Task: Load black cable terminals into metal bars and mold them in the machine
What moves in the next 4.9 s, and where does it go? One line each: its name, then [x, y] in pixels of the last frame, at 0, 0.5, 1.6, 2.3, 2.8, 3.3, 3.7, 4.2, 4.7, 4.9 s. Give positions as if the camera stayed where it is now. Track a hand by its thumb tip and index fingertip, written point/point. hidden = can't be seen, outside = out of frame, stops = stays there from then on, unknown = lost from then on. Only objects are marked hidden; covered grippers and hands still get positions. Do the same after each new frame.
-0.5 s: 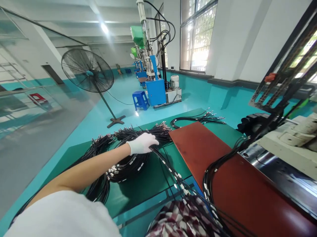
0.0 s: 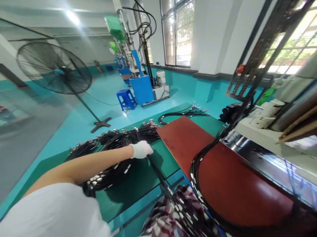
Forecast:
bundle of black cables with metal terminals: [166, 186] [203, 230] outside outside [222, 235] [224, 232] [226, 233] [231, 232] stops
long slotted metal bar: hidden hidden [286, 196] [281, 207] [277, 204] [276, 205] [279, 204] [281, 205] [283, 206] [284, 206]
left hand: [147, 155]/[149, 156] [203, 134]/[206, 138] [270, 187]/[263, 180] [295, 204]/[274, 214] [288, 202]/[272, 211] [284, 203]/[270, 213] [288, 204]/[269, 210] [286, 204]/[266, 210] [287, 204]/[269, 210] [288, 204]/[270, 212]

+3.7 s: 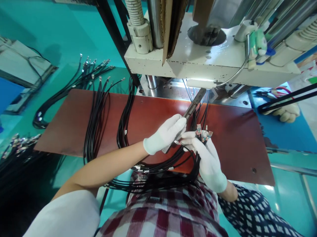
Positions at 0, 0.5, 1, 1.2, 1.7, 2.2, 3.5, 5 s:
right hand: [190, 137]/[188, 136] [193, 138]/[187, 140] [185, 149]/[188, 149] [184, 146]/[186, 148] [180, 139]/[183, 145] [181, 139]/[188, 147] [183, 137]/[188, 142] [191, 141]/[187, 138]

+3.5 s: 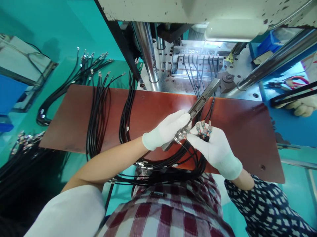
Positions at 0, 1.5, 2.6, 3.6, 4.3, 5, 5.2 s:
bundle of black cables with metal terminals: [164, 179] [167, 179] [168, 181] [171, 180] stops
long slotted metal bar: [192, 115] [192, 116] [193, 118] [196, 122] [197, 124] stops
left hand: [190, 114]/[187, 128] [192, 117]/[186, 129] [194, 120]/[185, 129] [195, 123]/[189, 134] [196, 128]/[185, 133] [194, 126]/[188, 135] [195, 132]/[185, 136]
right hand: [188, 133]/[193, 139] [196, 137]/[191, 134] [202, 128]/[202, 129] [198, 131]/[200, 138] [202, 132]/[201, 135] [205, 127]/[207, 136] [203, 127]/[206, 137]

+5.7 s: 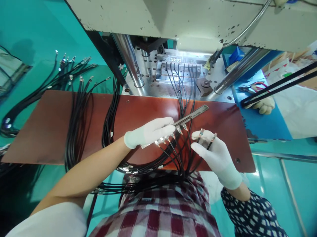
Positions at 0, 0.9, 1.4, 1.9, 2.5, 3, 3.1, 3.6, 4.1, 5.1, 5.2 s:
bundle of black cables with metal terminals: [156, 183] [156, 184] [156, 183] [157, 183] [156, 182] [158, 183] [159, 184] [157, 181] [154, 180] [149, 179] [149, 180]
right hand: [193, 143]/[193, 139] [192, 126]/[193, 131] [191, 127]/[191, 129] [203, 134]/[202, 134] [194, 122]/[194, 131] [196, 126]/[194, 125] [196, 125]/[194, 128] [192, 129]/[194, 127] [185, 133]/[188, 132] [177, 135]/[182, 142] [177, 137]/[180, 138]

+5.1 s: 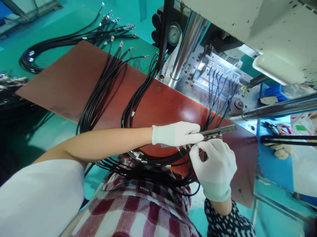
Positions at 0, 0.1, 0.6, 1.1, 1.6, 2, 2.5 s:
bundle of black cables with metal terminals: [158, 175] [157, 176] [157, 176] [156, 176] [155, 175] [161, 186] [163, 189]
long slotted metal bar: [199, 136] [199, 136] [198, 135] [198, 135] [198, 134] [197, 138] [208, 143]
left hand: [205, 137]/[189, 138] [205, 137]/[189, 139] [205, 137]/[189, 138] [204, 136]/[189, 138] [205, 135]/[188, 137] [208, 142]/[192, 143] [219, 103]/[210, 110]
right hand: [198, 144]/[200, 152] [198, 146]/[199, 148] [191, 149]/[193, 147] [186, 150]/[187, 150] [182, 149]/[182, 157] [232, 137]/[220, 127] [239, 155]/[233, 152]

